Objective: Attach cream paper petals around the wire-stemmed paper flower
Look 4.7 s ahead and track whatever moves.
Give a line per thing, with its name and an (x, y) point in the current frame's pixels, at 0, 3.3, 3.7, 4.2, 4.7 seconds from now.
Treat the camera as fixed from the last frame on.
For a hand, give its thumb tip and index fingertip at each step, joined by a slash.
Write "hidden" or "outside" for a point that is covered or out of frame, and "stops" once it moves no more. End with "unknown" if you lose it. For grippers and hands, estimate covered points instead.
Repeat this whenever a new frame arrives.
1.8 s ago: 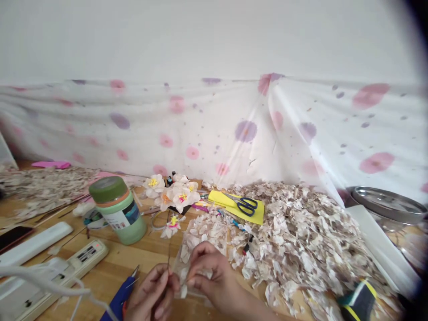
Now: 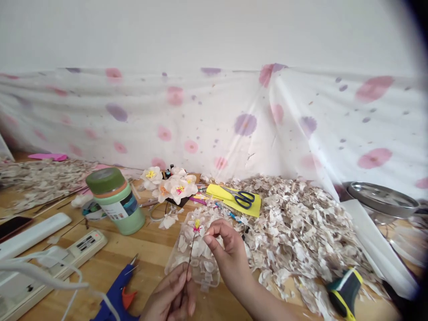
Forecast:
wire-stemmed paper flower: (197, 228) (156, 228) (160, 226) (171, 223) (171, 223)
left hand: (190, 270)/(191, 282) (167, 269)/(168, 277) (173, 268)/(173, 274) (179, 266)/(179, 271) (178, 265)/(180, 271)
right hand: (205, 234)/(206, 242) (225, 235)/(223, 248) (227, 221)/(235, 240) (222, 250)/(219, 251) (221, 247)/(218, 249)

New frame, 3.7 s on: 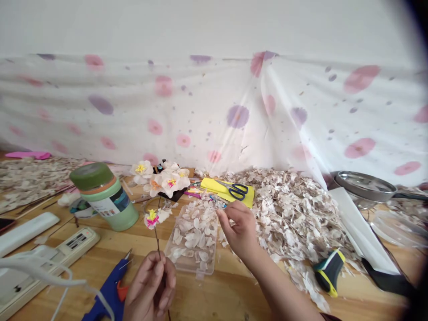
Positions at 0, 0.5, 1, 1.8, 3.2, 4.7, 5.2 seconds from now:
wire-stemmed paper flower: (152, 219) (164, 216) (163, 216) (162, 216) (162, 215) (149, 214) (168, 214)
left hand: (167, 259)/(167, 264) (173, 256)/(173, 261) (172, 256)/(174, 261) (171, 256)/(171, 261) (172, 256)/(171, 264) (161, 255)/(161, 257) (169, 250)/(171, 257)
right hand: (220, 211)/(228, 229) (217, 240)/(214, 240) (216, 237)/(213, 239) (223, 240)/(218, 241) (202, 251)/(198, 254) (187, 260)/(186, 268) (190, 233)/(193, 236)

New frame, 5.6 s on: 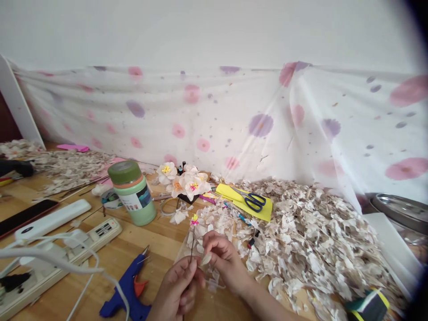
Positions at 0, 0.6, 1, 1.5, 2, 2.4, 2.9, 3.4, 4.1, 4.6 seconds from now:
wire-stemmed paper flower: (195, 222) (186, 219) (190, 220) (190, 220) (193, 222) (208, 227) (207, 228) (209, 228) (211, 230) (213, 231)
cream paper petal: (206, 259) (199, 261) (200, 262) (201, 267) (222, 242) (221, 235) (218, 235) stops
left hand: (196, 263)/(201, 270) (197, 259)/(196, 268) (199, 261)/(198, 267) (202, 265)/(198, 274) (205, 270)/(201, 275) (201, 266)/(202, 275) (204, 269)/(200, 279) (206, 271)/(199, 282) (208, 273)/(199, 283) (209, 274)/(200, 282)
right hand: (205, 255)/(205, 257) (214, 245)/(201, 259) (201, 253)/(205, 266) (200, 257)/(204, 271) (214, 240)/(218, 254) (220, 233)/(223, 245) (218, 233)/(220, 241) (216, 234)/(218, 242) stops

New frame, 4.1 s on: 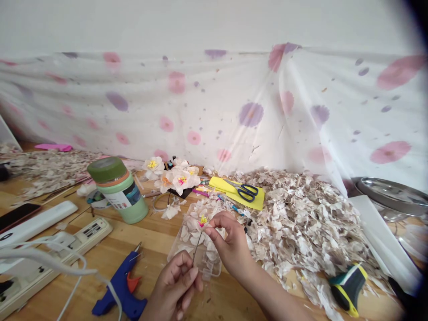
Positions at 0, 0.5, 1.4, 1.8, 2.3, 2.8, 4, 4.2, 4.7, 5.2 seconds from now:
wire-stemmed paper flower: (203, 223) (205, 223) (204, 222) (208, 224) (204, 223) (198, 222) (209, 226) (210, 226) (206, 223) (189, 219)
left hand: (199, 264)/(192, 274) (201, 265)/(192, 273) (201, 263)/(193, 274) (202, 266)/(195, 278) (198, 262)/(194, 274) (195, 263)/(190, 271) (202, 267)/(197, 278) (203, 268)/(197, 280) (198, 265)/(193, 276) (190, 261)/(185, 271)
right hand: (206, 226)/(208, 232) (206, 227)/(207, 234) (200, 240)/(207, 231) (209, 233)/(212, 229) (209, 237)/(210, 225) (214, 230)/(213, 236) (208, 231)/(206, 242) (210, 231)/(205, 242) (204, 238)/(200, 240) (208, 232)/(204, 231)

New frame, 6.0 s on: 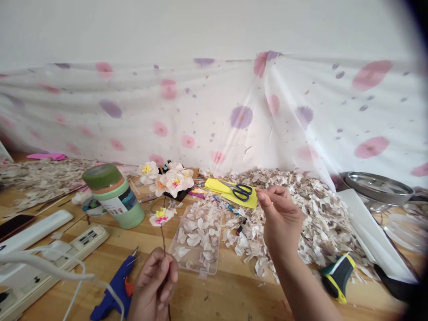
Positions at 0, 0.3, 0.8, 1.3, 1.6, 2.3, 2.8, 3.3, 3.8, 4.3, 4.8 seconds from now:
wire-stemmed paper flower: (161, 218) (150, 217) (135, 221) (143, 217) (146, 216) (150, 216) (153, 215) (168, 216) (167, 215) (163, 218) (179, 220)
cream paper petal: hidden hidden hidden hidden hidden hidden hidden (175, 262) (182, 255) (193, 241) (197, 231)
left hand: (171, 257)/(168, 264) (165, 254)/(162, 262) (155, 256)/(154, 262) (157, 253)/(157, 259) (159, 251)/(158, 260) (160, 250)/(159, 262) (163, 248)/(161, 261) (175, 249)/(177, 254) (183, 256)/(176, 260) (174, 248)/(181, 255) (183, 251)/(183, 265)
right hand: (258, 194)/(257, 191) (245, 208)/(247, 205) unknown

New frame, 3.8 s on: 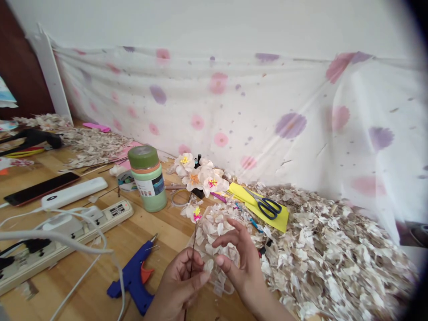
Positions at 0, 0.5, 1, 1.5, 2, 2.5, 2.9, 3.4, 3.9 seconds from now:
wire-stemmed paper flower: (197, 215) (192, 216) (207, 223) (218, 231) (221, 233) (224, 233) stops
cream paper petal: (209, 266) (220, 254) (231, 246) (233, 242) stops
left hand: (211, 269)/(200, 268) (201, 255)/(204, 263) (209, 262)/(205, 276) (219, 271)/(221, 279) (221, 275)/(222, 283) (222, 278)/(222, 288) stops
right hand: (216, 258)/(230, 223) (220, 255)/(227, 222) (232, 244)/(242, 215) (235, 242)/(248, 216) (233, 239)/(247, 215) (234, 239)/(249, 212) (238, 240)/(254, 212) (234, 241)/(249, 212) (233, 241)/(247, 210)

